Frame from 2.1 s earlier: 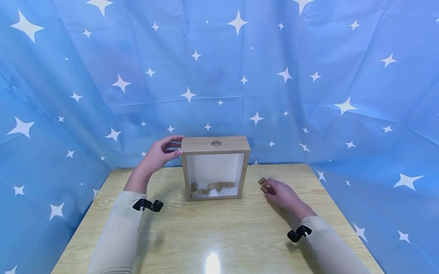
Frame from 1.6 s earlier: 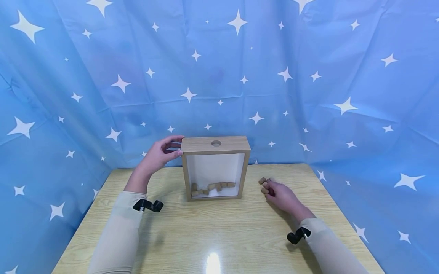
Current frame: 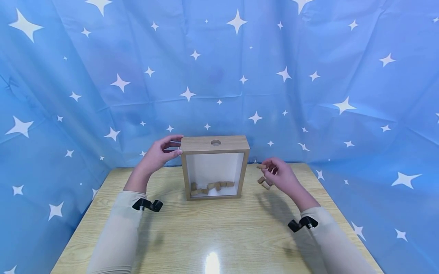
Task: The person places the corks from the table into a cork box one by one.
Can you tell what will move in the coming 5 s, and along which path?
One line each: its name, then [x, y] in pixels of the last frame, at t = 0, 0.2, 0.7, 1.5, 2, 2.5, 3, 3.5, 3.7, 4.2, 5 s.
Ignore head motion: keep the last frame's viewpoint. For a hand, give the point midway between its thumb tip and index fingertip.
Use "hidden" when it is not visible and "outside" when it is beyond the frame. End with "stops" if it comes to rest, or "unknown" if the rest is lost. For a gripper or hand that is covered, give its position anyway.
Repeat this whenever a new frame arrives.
brown cork: [261, 166] [261, 161] [259, 146] [246, 136] [232, 136] [224, 137] [219, 139] [215, 142] hidden hidden hidden
right hand: [268, 168] [267, 162] [267, 148] [254, 138] [240, 137] [230, 137] [224, 137] [220, 139] [221, 140] [228, 140] [263, 141]

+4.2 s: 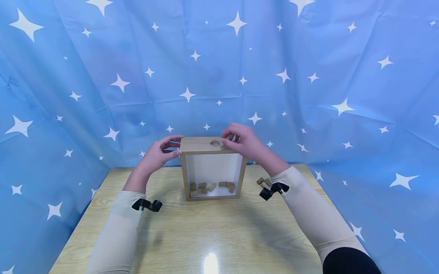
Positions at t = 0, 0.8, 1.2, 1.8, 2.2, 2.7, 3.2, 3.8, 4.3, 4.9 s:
right hand: [227, 141] [262, 141] [270, 153] [272, 174] [273, 180] [272, 186] [270, 187] [270, 188] [271, 189] [268, 180]

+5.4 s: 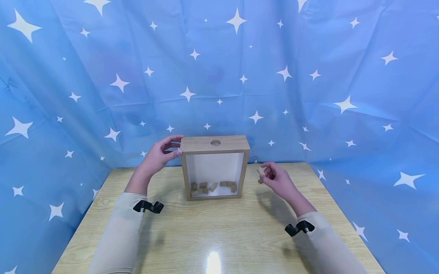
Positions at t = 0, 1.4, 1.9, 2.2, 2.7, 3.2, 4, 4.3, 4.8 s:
pale cork: [261, 171] [263, 145] [253, 141] [245, 135] [231, 136] [220, 138] [217, 155] hidden hidden
right hand: [266, 172] [269, 147] [260, 143] [253, 138] [239, 135] [230, 136] [224, 138] [228, 137] [249, 137]

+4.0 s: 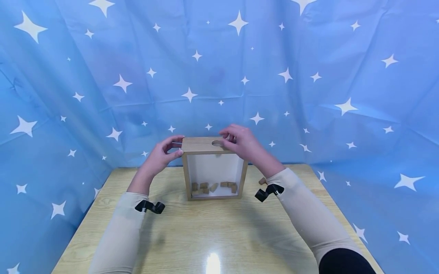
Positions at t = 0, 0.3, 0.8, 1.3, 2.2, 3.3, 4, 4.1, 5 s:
pale cork: [274, 181] [274, 181] [274, 181] [274, 181] [274, 181] [275, 181] [280, 179] [280, 178] [277, 172]
right hand: [225, 139] [229, 138] [250, 138] [267, 155] [278, 178] [278, 181] [284, 181] [285, 179] [282, 173]

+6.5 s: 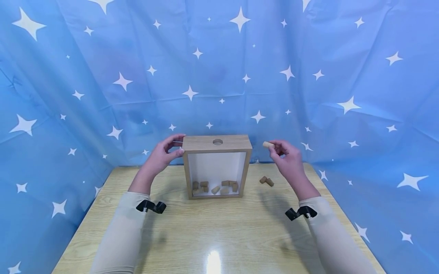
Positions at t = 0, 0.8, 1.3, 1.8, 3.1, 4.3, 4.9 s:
pale cork: [268, 145] [251, 134] [231, 135] [219, 140] [216, 184] stops
right hand: [274, 146] [260, 135] [240, 136] [228, 141] [245, 139] [278, 169] [277, 181]

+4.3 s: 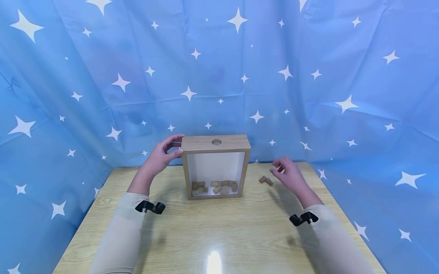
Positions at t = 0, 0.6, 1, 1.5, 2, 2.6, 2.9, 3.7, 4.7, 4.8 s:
brown cork: [269, 182] [269, 182] [269, 181] [269, 181] [272, 180] [271, 173] [270, 168] [270, 159] [264, 143] [263, 142]
right hand: [277, 168] [276, 180] [276, 181] [276, 183] [278, 182] [276, 174] [275, 169] [274, 160] [269, 145] [268, 143]

